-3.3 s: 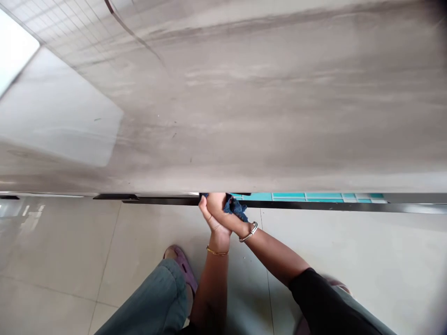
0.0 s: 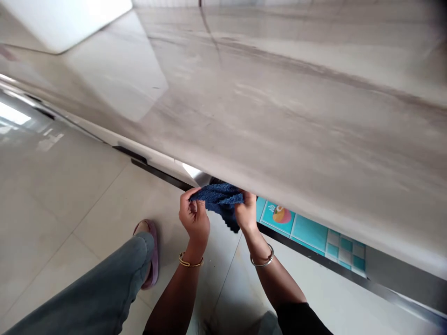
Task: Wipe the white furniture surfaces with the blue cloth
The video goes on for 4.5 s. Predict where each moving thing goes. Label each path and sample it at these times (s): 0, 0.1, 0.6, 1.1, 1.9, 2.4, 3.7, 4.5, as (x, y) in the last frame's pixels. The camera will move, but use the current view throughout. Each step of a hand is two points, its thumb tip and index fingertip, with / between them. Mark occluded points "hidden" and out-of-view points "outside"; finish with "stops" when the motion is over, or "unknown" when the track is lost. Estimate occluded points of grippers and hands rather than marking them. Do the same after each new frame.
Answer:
blue cloth: (221, 199) (214, 201) (209, 201) (211, 192) (202, 188) (199, 189) (200, 189) (200, 192)
left hand: (199, 195)/(199, 189) (194, 190)/(194, 186) (207, 200)/(199, 181) (193, 189)/(193, 189) (190, 178)/(186, 179) (191, 175)/(186, 179) (193, 178)/(190, 183) (194, 179)/(188, 184)

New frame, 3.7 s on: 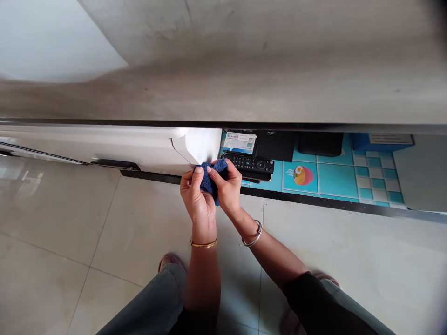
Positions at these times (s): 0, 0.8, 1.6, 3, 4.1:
left hand: (200, 167)/(198, 176) (201, 168)/(195, 177) (197, 166)/(191, 173) (199, 168)/(198, 180) (192, 173)/(193, 179)
right hand: (207, 168)/(212, 170) (207, 165)/(211, 162) (201, 166)/(209, 163) (201, 158)/(211, 166) (198, 150)/(206, 161)

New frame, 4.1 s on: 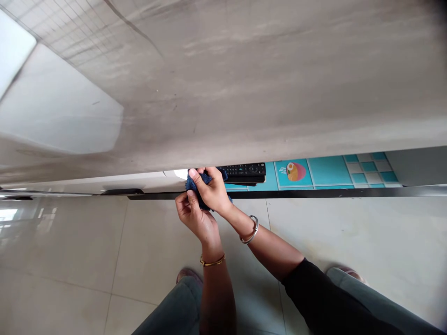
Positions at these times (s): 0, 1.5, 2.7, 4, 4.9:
blue cloth: (201, 186) (207, 177) (214, 179) (218, 182) (213, 180)
left hand: (188, 190)/(192, 195) (197, 185)/(197, 194) (195, 188)/(196, 195) (198, 189)/(200, 196) (195, 192)/(196, 197)
right hand: (189, 170)/(199, 178) (192, 172)/(202, 179) (196, 173)/(202, 181) (199, 174)/(203, 182) (194, 174)/(202, 182)

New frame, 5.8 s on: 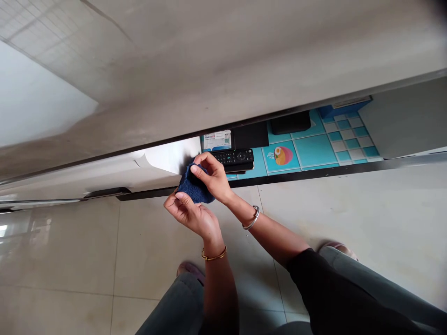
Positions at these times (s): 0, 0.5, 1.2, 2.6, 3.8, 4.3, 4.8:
blue cloth: (195, 184) (193, 186) (195, 192) (190, 172) (194, 177) (187, 170) (188, 167)
left hand: (178, 192)/(183, 198) (170, 197)/(177, 203) (185, 186)/(184, 191) (202, 184)/(183, 172) (205, 180)/(194, 168) (200, 176)/(183, 164) (208, 174)/(180, 164)
right hand: (190, 167)/(196, 166) (199, 170)/(192, 162) (192, 201)/(200, 184) (176, 167)/(185, 164) (186, 175)/(198, 173) (175, 164)/(190, 167) (168, 128)/(180, 139)

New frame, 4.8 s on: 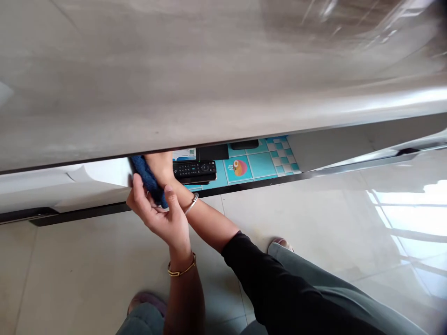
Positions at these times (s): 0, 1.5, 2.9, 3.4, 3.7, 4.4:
blue cloth: (147, 179) (384, 157) (397, 147) outside outside (391, 187)
right hand: (125, 135)/(140, 147) (404, 186)/(407, 181) outside/(434, 147) outside outside (428, 185)/(442, 187)

